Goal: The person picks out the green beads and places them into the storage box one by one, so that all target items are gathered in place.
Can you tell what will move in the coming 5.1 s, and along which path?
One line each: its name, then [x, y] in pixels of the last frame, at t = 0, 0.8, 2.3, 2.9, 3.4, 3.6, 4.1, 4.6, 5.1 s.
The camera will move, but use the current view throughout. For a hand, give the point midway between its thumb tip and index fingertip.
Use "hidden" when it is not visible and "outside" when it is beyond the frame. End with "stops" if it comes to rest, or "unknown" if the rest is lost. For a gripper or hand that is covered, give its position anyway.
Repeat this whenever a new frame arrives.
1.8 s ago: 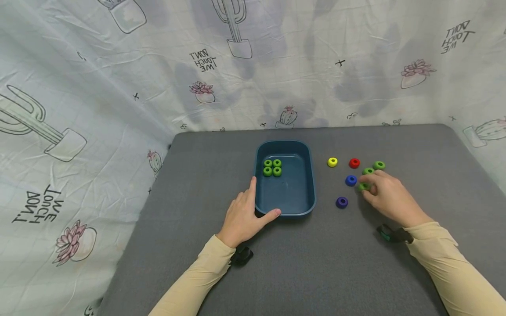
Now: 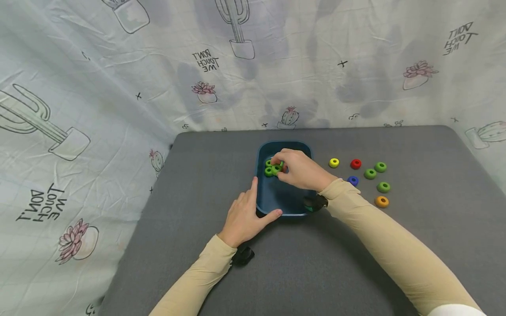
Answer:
green ring bead: [277, 169] [269, 176] stops
right hand: [273, 171] [264, 178] [288, 168] [320, 172] [351, 173] [365, 172] [383, 178] [381, 184] [379, 185]

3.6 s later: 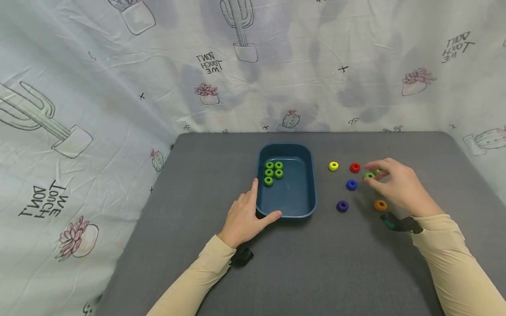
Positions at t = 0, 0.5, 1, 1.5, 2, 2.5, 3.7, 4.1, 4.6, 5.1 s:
green ring bead: [382, 190] [382, 190] [382, 190] [384, 189] [378, 182] [348, 178] [292, 172] [284, 172] [281, 175] [282, 177]
right hand: [364, 176] [382, 182] [380, 187] [378, 189] [373, 182] [344, 181] [287, 174] [279, 173] [277, 178] [277, 181]

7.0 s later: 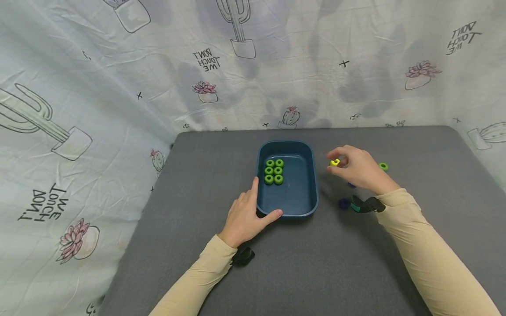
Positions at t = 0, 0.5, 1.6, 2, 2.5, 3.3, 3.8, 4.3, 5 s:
green ring bead: [371, 174] [371, 174] [371, 174] [370, 179] [368, 175] [329, 176] [303, 176] [281, 175] [271, 180]
right hand: [327, 165] [352, 167] [366, 177] [366, 181] [364, 176] [326, 178] [300, 179] [276, 179] [265, 185]

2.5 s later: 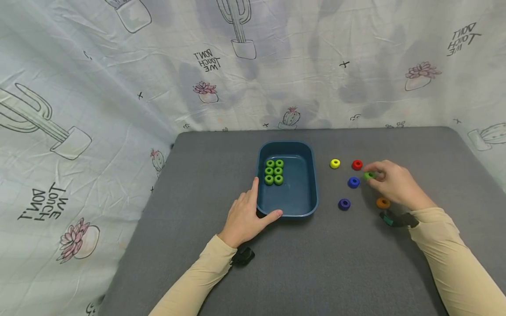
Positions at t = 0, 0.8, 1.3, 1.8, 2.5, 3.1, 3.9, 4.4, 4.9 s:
green ring bead: [368, 176] [329, 177] [303, 177] [281, 175] [271, 181] [268, 184] [268, 187] stops
right hand: [365, 177] [326, 179] [300, 180] [276, 180] [265, 185] [263, 187] [265, 187] [279, 175] [307, 171]

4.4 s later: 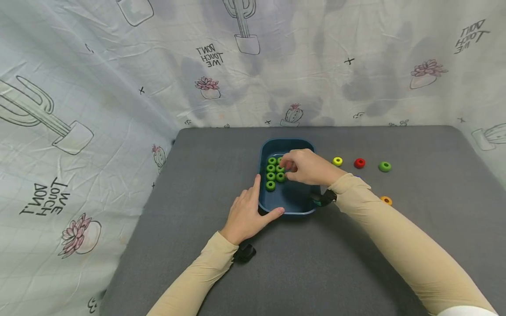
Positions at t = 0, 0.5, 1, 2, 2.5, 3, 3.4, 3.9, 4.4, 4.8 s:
green ring bead: [385, 167] [385, 167] [385, 167] [385, 167] [385, 167] [385, 169] [369, 162] [333, 165] [302, 176] [288, 180]
right hand: [282, 173] [310, 169] [349, 161] [385, 161] [382, 166] [380, 167] [367, 162] [330, 168] [298, 180] [285, 183]

